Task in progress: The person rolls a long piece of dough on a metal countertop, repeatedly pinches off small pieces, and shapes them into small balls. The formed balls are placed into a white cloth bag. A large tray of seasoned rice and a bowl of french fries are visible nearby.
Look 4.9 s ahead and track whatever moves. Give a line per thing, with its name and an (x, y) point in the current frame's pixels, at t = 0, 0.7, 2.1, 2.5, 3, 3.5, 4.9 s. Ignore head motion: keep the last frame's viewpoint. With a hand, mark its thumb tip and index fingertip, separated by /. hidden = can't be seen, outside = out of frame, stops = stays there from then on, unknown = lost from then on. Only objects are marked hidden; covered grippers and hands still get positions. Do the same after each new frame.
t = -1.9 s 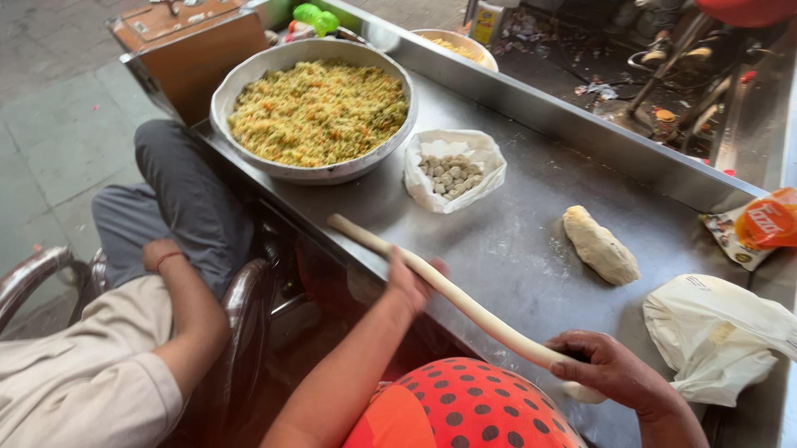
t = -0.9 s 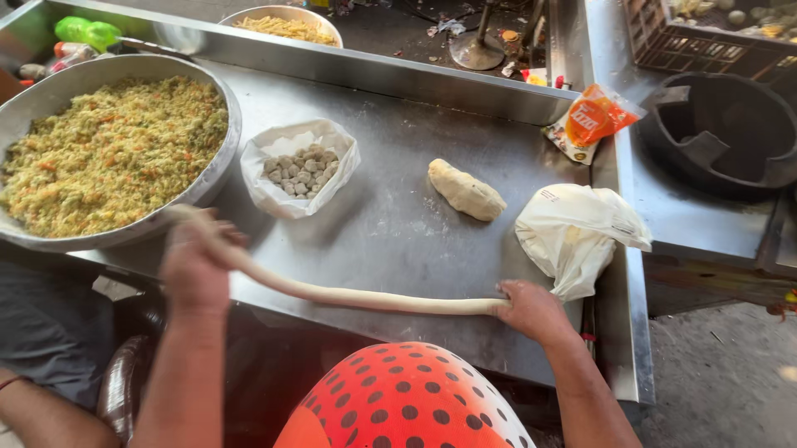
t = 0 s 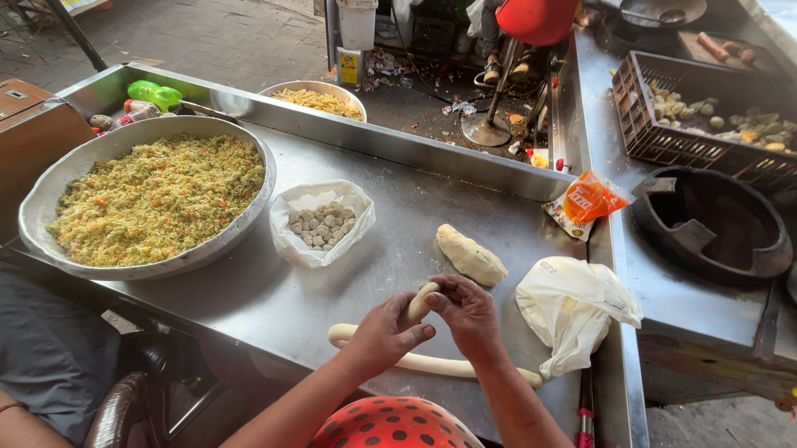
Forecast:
long dough rope: (408, 361) (403, 365) (340, 327) (351, 327) (372, 336) (393, 344) (373, 342)
left hand: (430, 329)/(421, 303) (414, 326)/(418, 335) (330, 255)/(355, 268) (353, 291)/(362, 299) (366, 306)/(374, 307) (359, 295)/(369, 307) (378, 277)/(388, 290)
right hand: (430, 299)/(429, 284) (413, 295)/(414, 265) (381, 264)/(388, 241) (360, 293)/(363, 267) (372, 301)/(372, 278) (575, 320)/(581, 320) (394, 284)/(383, 257)

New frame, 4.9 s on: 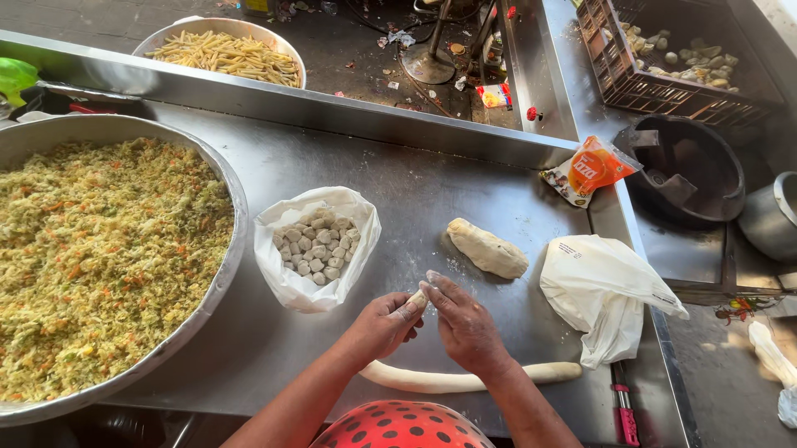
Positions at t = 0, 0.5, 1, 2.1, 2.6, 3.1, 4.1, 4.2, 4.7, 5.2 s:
left hand: (417, 301)/(425, 309) (414, 296)/(417, 310) (408, 303)/(416, 305) (405, 328)/(413, 343) (375, 308)/(391, 297) (407, 340)/(414, 347) (396, 327)/(402, 348) (397, 325)/(405, 343) (369, 304)/(386, 283) (403, 329)/(414, 343)
right hand: (443, 311)/(427, 283) (435, 309)/(434, 271) (422, 317)/(424, 283) (416, 334)/(419, 321) (448, 317)/(439, 309) (403, 354)/(404, 329) (396, 346)/(401, 322) (403, 339)/(406, 322) (432, 325)/(429, 310) (399, 350)/(395, 321)

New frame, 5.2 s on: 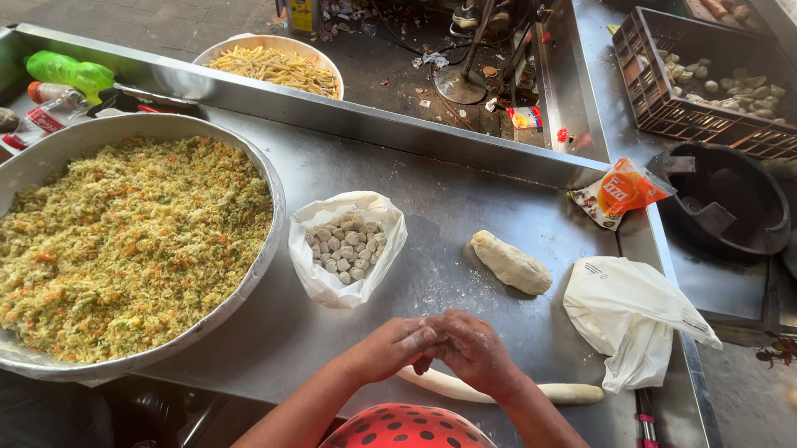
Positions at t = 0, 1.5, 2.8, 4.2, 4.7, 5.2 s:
long dough rope: (463, 389) (465, 383) (467, 385) (470, 380) (468, 388) (443, 380)
left hand: (433, 329)/(442, 345) (434, 329)/(443, 344) (447, 324)/(452, 349) (440, 317)/(445, 341) (405, 348)/(407, 365) (372, 320)/(389, 317)
right hand: (427, 348)/(426, 319) (434, 345)/(434, 322) (448, 339)/(447, 320) (439, 333)/(438, 310) (442, 259)/(435, 270) (388, 267)/(381, 261)

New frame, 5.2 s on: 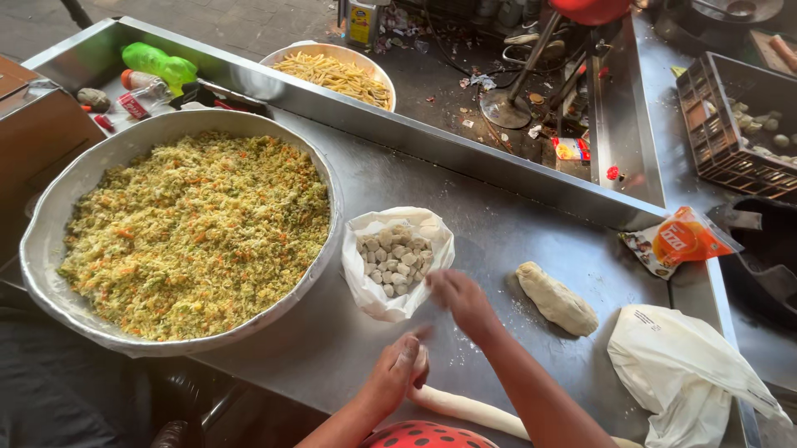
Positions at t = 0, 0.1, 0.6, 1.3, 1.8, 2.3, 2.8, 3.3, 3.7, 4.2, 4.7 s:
long dough rope: (479, 412) (481, 414) (526, 423) (493, 403) (472, 391) (478, 393) (501, 387) (481, 393) (478, 394) (483, 395) (456, 369)
handful of small dough pieces: hidden hidden hidden (527, 340) (525, 338) (523, 336) (521, 334) (488, 311) (465, 295) (440, 278) hidden
left hand: (414, 338)/(428, 337) (416, 331)/(429, 313) (487, 355)/(493, 371) (413, 316)/(429, 331) (450, 335)/(459, 312) (471, 343)/(481, 366) (456, 334)/(465, 328) (479, 361)/(473, 367) (460, 325)/(471, 348) (439, 349)/(436, 376) (425, 328)/(436, 302)
right hand: (434, 287)/(426, 281) (436, 352)/(431, 315) (483, 377)/(481, 342) (530, 342)/(519, 329) (462, 372)/(466, 348) (473, 362)/(478, 341) (523, 338)/(516, 325) (470, 380)/(478, 343) (469, 339)/(469, 329) (467, 257)/(444, 264) (444, 379)/(444, 336)

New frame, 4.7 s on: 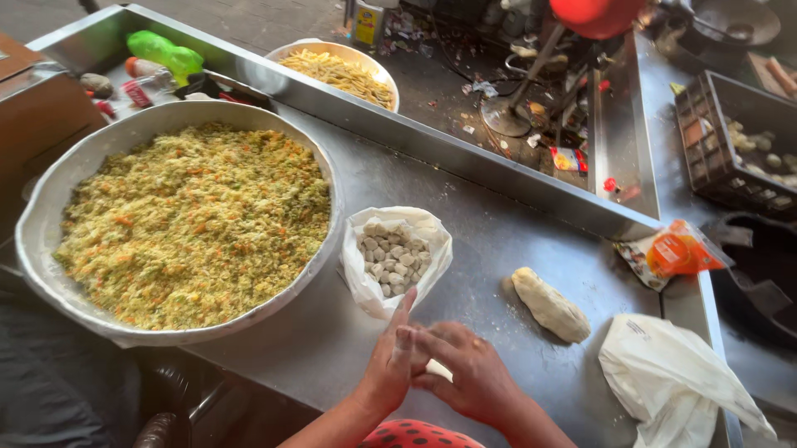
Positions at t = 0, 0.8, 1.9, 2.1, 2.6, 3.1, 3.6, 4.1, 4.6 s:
long dough rope: (438, 370) (484, 412) (480, 404) (485, 409) (464, 390) (471, 396) (463, 400) (444, 392) (450, 370)
handful of small dough pieces: hidden hidden hidden hidden (487, 371) (467, 337) (452, 312) hidden hidden
left hand: (407, 329)/(419, 303) (465, 364)/(463, 378) (469, 349)/(474, 373) (467, 382)/(457, 390) (458, 340)/(465, 323) (457, 346)/(462, 370) (420, 367)/(418, 385) (396, 351)/(404, 373) (454, 360)/(462, 367)
right hand: (427, 379)/(427, 336) (496, 327)/(491, 332) (478, 359)/(475, 353) (496, 333)/(489, 335) (458, 379)/(469, 347) (463, 358)/(462, 343) (449, 282)/(441, 284) (427, 266)/(410, 262) (446, 378)/(447, 342)

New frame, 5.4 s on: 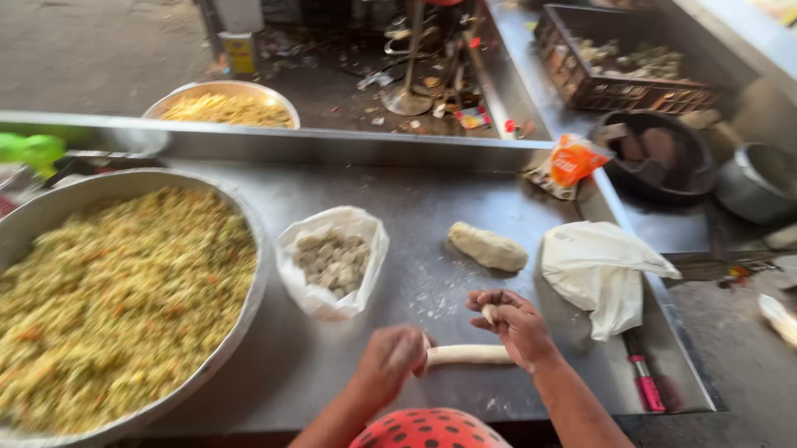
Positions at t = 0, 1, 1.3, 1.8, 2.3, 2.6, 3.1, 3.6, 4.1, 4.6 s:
long dough rope: (461, 355) (485, 363) (485, 369) (450, 375) (456, 365) (464, 372) (421, 374) (394, 369) (381, 362) (391, 364)
handful of small dough pieces: (489, 314) (480, 310) (477, 309) (456, 303) (437, 297) (427, 294) hidden hidden hidden hidden
left hand: (418, 329)/(428, 340) (456, 328)/(466, 346) (450, 368)/(448, 373) (440, 345)/(451, 345) (430, 336)/(441, 347) (416, 379)/(419, 390) (327, 366)/(341, 352) (289, 333)/(302, 331) (211, 330)/(235, 332) (188, 338)/(209, 340)
right hand: (489, 298)/(478, 291) (467, 329)/(462, 324) (468, 293)/(461, 293) (437, 369)/(427, 334) (437, 328)/(431, 326) (412, 266)/(407, 274) (356, 248)/(344, 261) (400, 399)/(406, 381) (460, 394)/(466, 376) (512, 382)/(514, 360)

